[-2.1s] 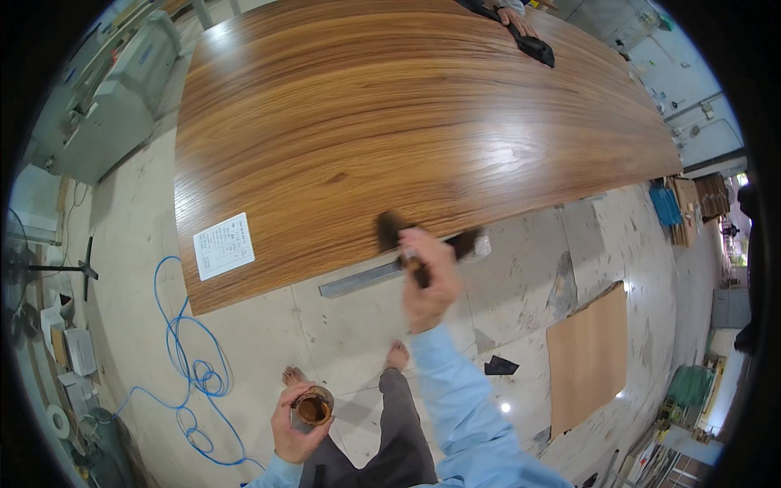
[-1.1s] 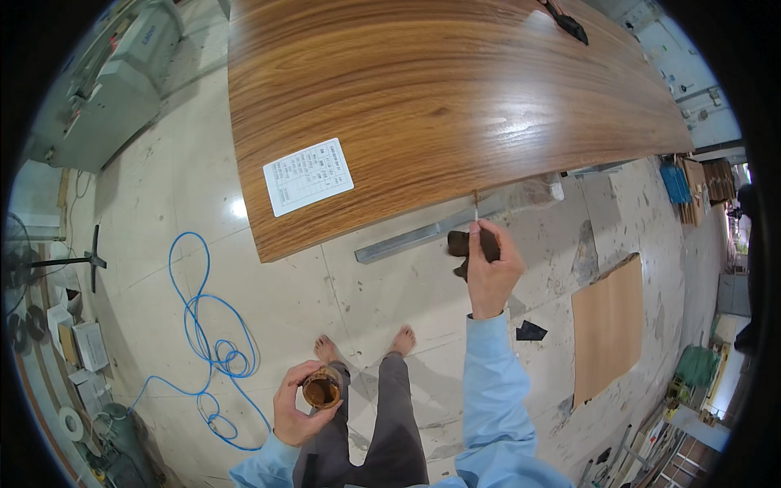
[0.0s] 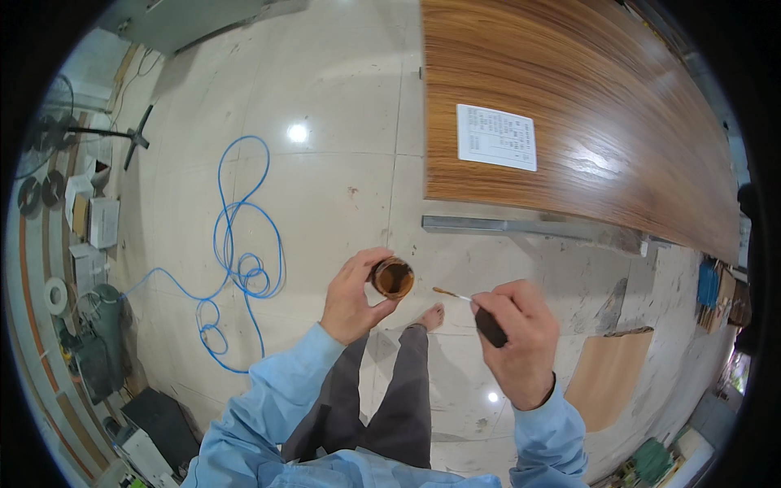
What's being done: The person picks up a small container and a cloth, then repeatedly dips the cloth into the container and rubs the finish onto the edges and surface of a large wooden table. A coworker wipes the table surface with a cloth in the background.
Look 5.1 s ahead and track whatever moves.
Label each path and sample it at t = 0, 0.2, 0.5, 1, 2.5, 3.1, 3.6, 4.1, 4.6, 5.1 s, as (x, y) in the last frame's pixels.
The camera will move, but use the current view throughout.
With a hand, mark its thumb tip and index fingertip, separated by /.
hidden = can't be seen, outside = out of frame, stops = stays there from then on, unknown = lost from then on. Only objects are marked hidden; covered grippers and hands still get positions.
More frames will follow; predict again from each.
small jar of brown stain: (392, 277) (406, 277) (408, 285) (396, 279) (400, 270) (397, 272) (407, 302) (402, 309) (372, 304) (352, 303)
dark brown cloth: (491, 326) (449, 316) (421, 307) (436, 316) (441, 302) (455, 311) (566, 275) (541, 250) (528, 250) (467, 255)
thin touch-up brush: (455, 295) (427, 291) (408, 287) (412, 291) (421, 276) (426, 283) (575, 247) (546, 223) (526, 226) (477, 227)
left hand: (395, 297)/(387, 256) (405, 294)/(403, 257) (404, 306)/(404, 263) (396, 299)/(390, 258) (402, 290)/(397, 248) (401, 289)/(400, 246) (411, 322)/(417, 278) (408, 330)/(411, 287) (379, 325)/(378, 281) (358, 324)/(358, 281)
right hand: (482, 316)/(483, 300) (456, 316)/(444, 298) (425, 305)/(423, 300) (433, 306)/(432, 299) (442, 303)/(442, 290) (441, 303)/(446, 290) (568, 261)/(571, 259) (542, 238)/(547, 236) (518, 238)/(525, 233) (486, 240)/(494, 234)

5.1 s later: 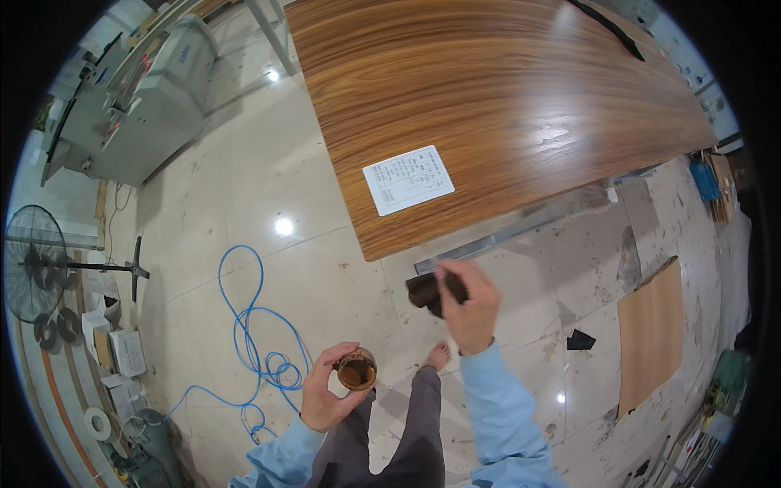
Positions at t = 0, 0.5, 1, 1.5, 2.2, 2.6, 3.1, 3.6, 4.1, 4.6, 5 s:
small jar of brown stain: (355, 368) (339, 370) (330, 373) (325, 375) (327, 375) (330, 371) (334, 367) (363, 359) (375, 358) (318, 373) (281, 394)
dark brown cloth: (436, 290) (435, 296) (407, 305) (418, 301) (414, 294) (416, 297) (501, 271) (602, 237) (609, 182) (462, 231) (349, 314)
thin touch-up brush: (434, 262) (448, 250) (377, 273) (428, 268) (400, 266) (394, 274) (496, 236) (626, 200) (607, 164) (445, 226) (338, 314)
left hand: (368, 385)/(352, 348) (353, 385)/(334, 350) (346, 389)/(325, 354) (342, 390)/(319, 355) (341, 389)/(319, 355) (343, 384)/(322, 349) (348, 385)/(330, 345) (379, 376)/(362, 335) (390, 375)/(373, 335) (333, 388)/(312, 353) (293, 409)/(275, 376)
right hand: (448, 270)/(451, 261) (433, 277)/(439, 269) (402, 290)/(406, 284) (431, 278)/(436, 275) (414, 280)/(414, 273) (410, 285)/(412, 279) (487, 252)/(492, 251) (621, 211)/(619, 212) (605, 173)/(608, 170) (445, 236)/(450, 227) (340, 319)/(339, 310)

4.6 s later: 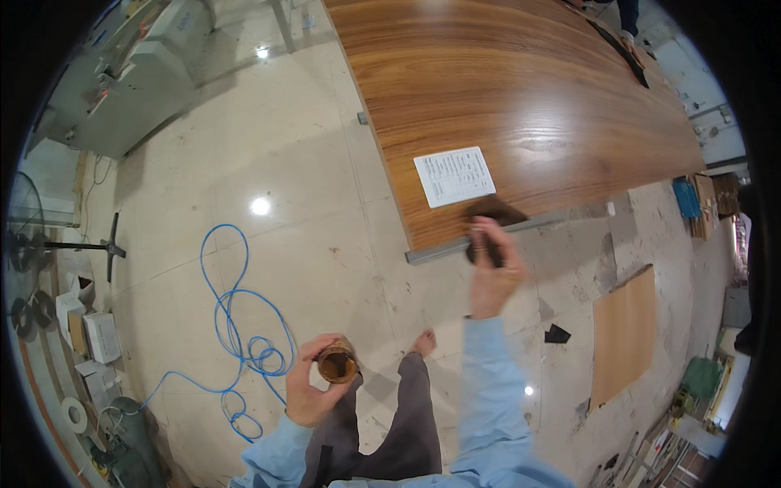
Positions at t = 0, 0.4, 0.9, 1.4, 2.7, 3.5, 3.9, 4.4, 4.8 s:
small jar of brown stain: (337, 362) (290, 385) (295, 361) (306, 249) (290, 51) (261, 14) (264, 19) stops
dark brown cloth: (489, 228) (374, 302) (454, 359) (495, 342) (197, 257) outside (239, 8) (239, 3) (233, 9)
thin touch-up brush: (473, 222) (362, 302) (473, 333) (519, 317) (267, 171) outside (250, 3) stops
left hand: (351, 378)/(332, 342) (302, 400)/(284, 366) (307, 377)/(291, 338) (322, 278)/(309, 219) (273, 73)/(310, 36) (246, 32)/outside (246, 38)/(277, 5) stops
right hand: (473, 232)/(479, 224) (364, 307)/(364, 298) (464, 345)/(463, 342) (510, 327)/(509, 324) (234, 222)/(229, 225) outside (246, 3)/(244, 4) (243, 4)/outside (239, 11)/outside

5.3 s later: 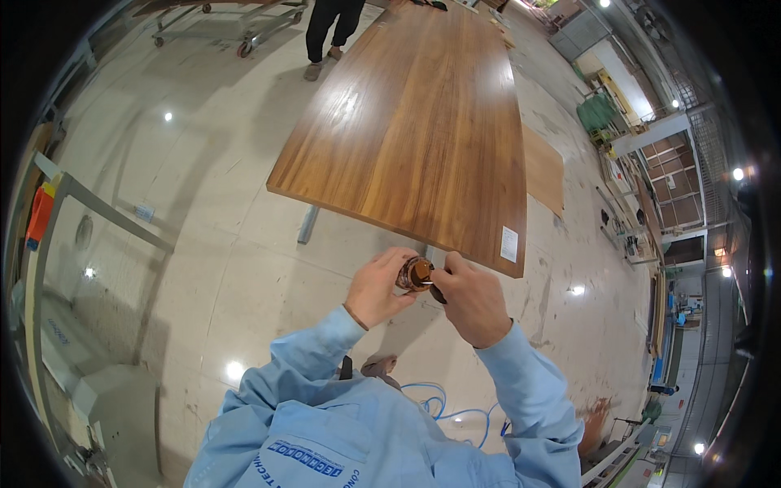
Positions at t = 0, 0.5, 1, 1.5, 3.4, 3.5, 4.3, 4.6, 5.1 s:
small jar of brown stain: (415, 273) (413, 273) (412, 270) (411, 271) (423, 329) (423, 329) (427, 336) (424, 336) (415, 335)
dark brown cloth: (438, 293) (459, 292) (460, 298) (464, 294) (496, 297) (496, 297) (483, 291) (498, 296) (471, 286)
thin touch-up brush: (428, 281) (439, 278) (440, 283) (444, 282) (504, 282) (504, 281) (487, 275) (503, 282) (475, 273)
left hand: (414, 292)/(414, 258) (413, 290)/(411, 256) (414, 288)/(411, 254) (413, 289)/(411, 252) (423, 344)/(426, 312) (424, 346)/(426, 314) (428, 352)/(431, 321) (423, 353)/(428, 322) (416, 351)/(419, 319)
right hand: (446, 289)/(440, 285) (464, 289)/(458, 284) (463, 296)/(457, 289) (465, 295)/(462, 287) (499, 290)/(501, 289) (499, 289)/(501, 288) (485, 284)/(489, 281) (497, 287)/(501, 285) (476, 281)/(480, 278)

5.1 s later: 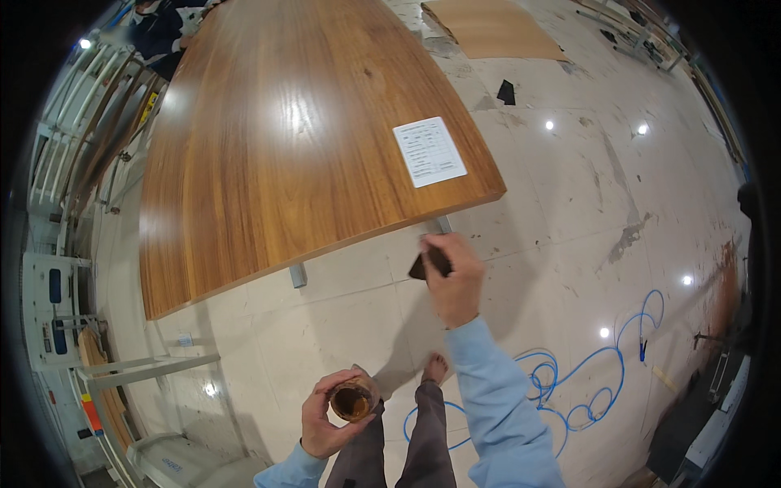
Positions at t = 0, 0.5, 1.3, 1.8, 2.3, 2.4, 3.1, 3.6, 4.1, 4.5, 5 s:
small jar of brown stain: (354, 398) (328, 403) (293, 405) (282, 405) (278, 406) (282, 406) (324, 397) (349, 394) (309, 402) (263, 420) (252, 418)
dark brown cloth: (431, 262) (428, 267) (345, 291) (291, 309) (341, 292) (392, 281) (467, 255) (518, 192) (423, 218) (193, 314) (345, 315)
thin touch-up brush: (423, 235) (417, 235) (328, 268) (278, 282) (338, 259) (390, 248) (461, 230) (505, 159) (407, 191) (428, 189) (454, 186)
left hand: (372, 417)/(348, 374) (348, 421)/(322, 382) (312, 421)/(285, 385) (299, 419)/(274, 386) (297, 420)/(272, 386) (301, 422)/(275, 386) (341, 415)/(318, 374) (368, 411)/(344, 368) (330, 419)/(303, 380) (280, 433)/(258, 401) (268, 432)/(243, 401)
right hand: (437, 247)/(438, 238) (405, 259)/(405, 249) (330, 283)/(327, 277) (297, 292)/(294, 286) (342, 274)/(343, 268) (392, 259)/(395, 254) (465, 239)/(471, 231) (510, 180)/(513, 174) (408, 208)/(409, 204) (191, 319)/(182, 313) (354, 280)/(358, 272)

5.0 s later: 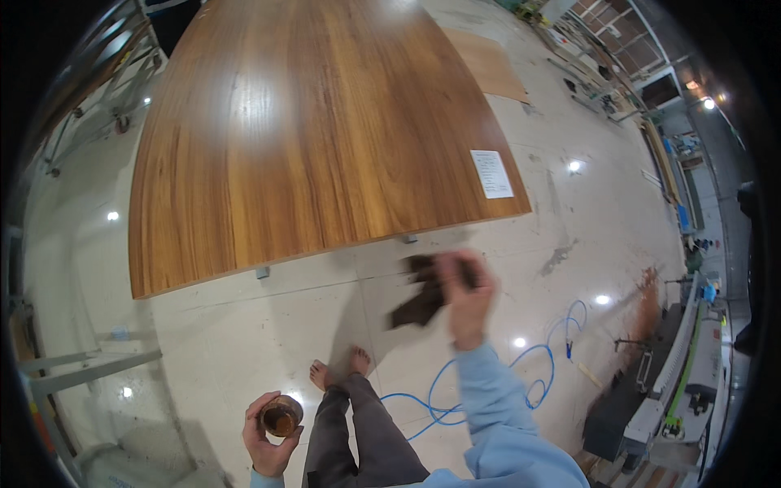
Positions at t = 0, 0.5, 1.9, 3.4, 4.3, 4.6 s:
small jar of brown stain: (281, 417) (295, 390) (198, 360) (217, 362) (223, 364) (204, 372)
dark brown cloth: (427, 289) (493, 229) (198, 378) (235, 375) (273, 386) (366, 318)
thin touch-up brush: (495, 201) (507, 203) (186, 366) (214, 360) (247, 369) (379, 277)
left hand: (301, 430)/(269, 398) (316, 404)/(286, 367) (209, 378)/(185, 346) (228, 382)/(207, 347) (234, 376)/(213, 344) (219, 387)/(200, 353)
right hand: (441, 259)/(444, 253) (495, 209)/(498, 207) (204, 374)/(189, 367) (236, 368)/(219, 362) (270, 374)/(264, 368) (370, 292)/(375, 288)

